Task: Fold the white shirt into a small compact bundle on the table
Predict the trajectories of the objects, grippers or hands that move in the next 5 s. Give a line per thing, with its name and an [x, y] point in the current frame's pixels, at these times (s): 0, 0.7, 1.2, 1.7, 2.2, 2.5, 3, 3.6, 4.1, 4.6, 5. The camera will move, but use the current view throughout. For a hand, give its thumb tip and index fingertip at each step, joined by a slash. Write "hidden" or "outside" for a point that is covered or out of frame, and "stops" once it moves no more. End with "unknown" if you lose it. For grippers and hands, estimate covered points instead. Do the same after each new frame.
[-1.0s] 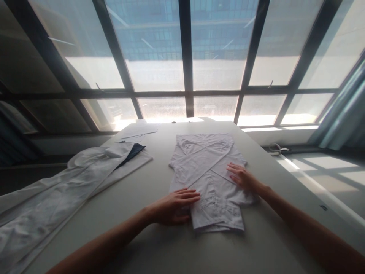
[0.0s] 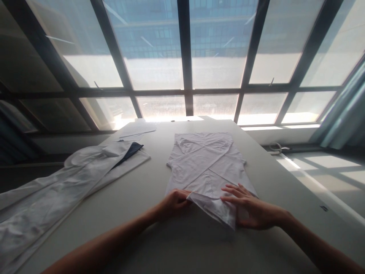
left hand: [195, 199]/[196, 210] [194, 190]/[186, 199] [191, 189]/[192, 177] [191, 187]/[197, 183] [214, 203]/[214, 181] [212, 203]/[211, 180] [202, 206]/[202, 183] [201, 201]/[199, 181] [188, 179]/[194, 173] [187, 182]/[193, 174] [191, 185]/[196, 175]
right hand: [238, 225]/[221, 200] [228, 187]/[227, 185] [229, 192]/[226, 179] [235, 185]/[226, 180] [206, 201]/[207, 183] [213, 200]/[213, 183] [220, 197]/[224, 182] [218, 193]/[216, 179] [225, 201]/[212, 186] [229, 199]/[212, 187] [237, 196]/[222, 188]

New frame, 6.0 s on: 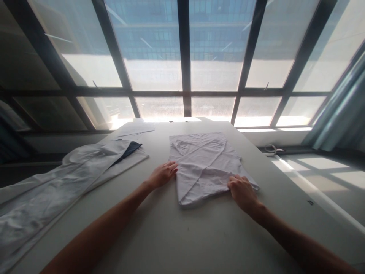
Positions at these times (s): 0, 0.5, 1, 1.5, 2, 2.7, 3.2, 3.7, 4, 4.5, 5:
left hand: [178, 169]/[179, 166] [191, 181]/[187, 182] [187, 150]/[188, 145] [189, 151]/[189, 147] [185, 151]/[183, 147] [183, 172]/[173, 161] [197, 170]/[198, 162] [174, 173]/[176, 164] [173, 176]/[174, 165] [178, 201]/[188, 184] [147, 195]/[158, 186]
right hand: [231, 185]/[230, 192] [256, 180]/[251, 184] [225, 183]/[231, 171] [229, 180]/[233, 169] [230, 167]/[230, 157] [236, 169]/[230, 161] [212, 169]/[214, 160] [216, 172]/[217, 163] [219, 172]/[217, 163] [216, 195]/[211, 182] [236, 195]/[228, 191]

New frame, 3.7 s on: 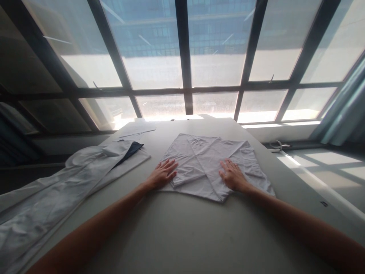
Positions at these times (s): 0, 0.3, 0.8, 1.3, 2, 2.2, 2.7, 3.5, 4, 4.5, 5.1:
white shirt: [208, 165] [209, 167] [210, 167] [209, 167] [209, 163] [207, 159] [206, 156] stops
left hand: [176, 173]/[179, 164] [176, 176]/[177, 165] [182, 203]/[192, 186] [150, 198]/[161, 187] [154, 176]/[155, 179] [157, 165]/[152, 173] [168, 156]/[165, 161] [169, 155]/[168, 151] [195, 170]/[196, 162] [194, 170]/[196, 162] unknown
right hand: [220, 171]/[221, 162] [223, 171]/[222, 162] [222, 197]/[215, 182] [242, 196]/[233, 191] [241, 179]/[240, 184] [238, 175]/[239, 180] [234, 167]/[238, 172] [236, 167]/[237, 166] [236, 168]/[236, 167] [253, 170]/[246, 164] [248, 159]/[245, 155]

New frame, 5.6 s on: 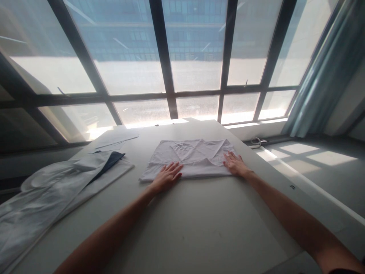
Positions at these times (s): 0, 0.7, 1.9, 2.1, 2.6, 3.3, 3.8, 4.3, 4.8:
white shirt: [193, 159] [193, 159] [193, 159] [193, 159] [195, 160] [193, 175] [195, 174] [195, 174] [196, 177]
left hand: [181, 174]/[182, 166] [211, 174]/[210, 163] [159, 173]/[160, 165] [149, 177]/[149, 169] [142, 181]/[149, 181] [135, 211]/[137, 214] [178, 193]/[184, 181] [162, 167]/[165, 159] [159, 153]/[159, 152]
right hand: [224, 162]/[224, 154] [208, 174]/[206, 165] [228, 168]/[227, 159] [228, 169]/[227, 159] [223, 175]/[215, 174] [231, 189]/[227, 191] [198, 194]/[192, 181] [216, 150]/[214, 145] [219, 148]/[219, 148]

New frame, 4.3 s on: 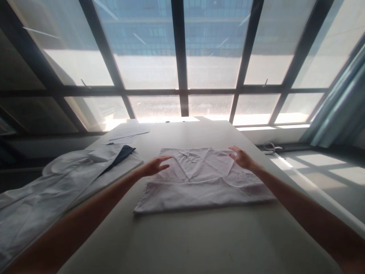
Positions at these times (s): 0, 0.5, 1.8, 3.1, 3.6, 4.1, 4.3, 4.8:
white shirt: [203, 177] [204, 180] [205, 185] [208, 186] [204, 184] stops
left hand: [171, 166]/[174, 158] [168, 151]/[168, 149] [154, 176]/[156, 178] [169, 166]/[176, 160] [218, 174]/[219, 176] unknown
right hand: [228, 154]/[227, 148] [231, 151]/[230, 152] [246, 167]/[244, 170] [249, 164]/[242, 163] [260, 163]/[254, 160] [260, 157]/[254, 153] [233, 155]/[231, 151] [236, 158]/[239, 154]

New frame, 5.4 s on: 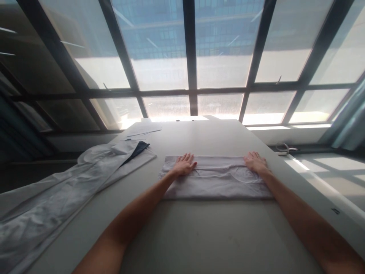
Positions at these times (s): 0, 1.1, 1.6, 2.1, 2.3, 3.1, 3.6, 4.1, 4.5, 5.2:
white shirt: [214, 177] [214, 177] [214, 177] [214, 177] [214, 177] [214, 177] [217, 177] [212, 177] [209, 177] [198, 177]
left hand: [196, 163]/[193, 156] [200, 173]/[200, 164] [199, 173]/[200, 164] [195, 169]/[195, 161] [181, 161]/[178, 155] [221, 170]/[218, 158] [231, 174]/[232, 165] [231, 174]/[233, 165] [232, 174]/[233, 164] [223, 160]/[224, 156]
right hand: [245, 156]/[248, 153] [214, 166]/[212, 159] [216, 167]/[216, 160] [224, 165]/[224, 157] [225, 165]/[224, 157] [251, 156]/[251, 154] [263, 163]/[265, 167] unknown

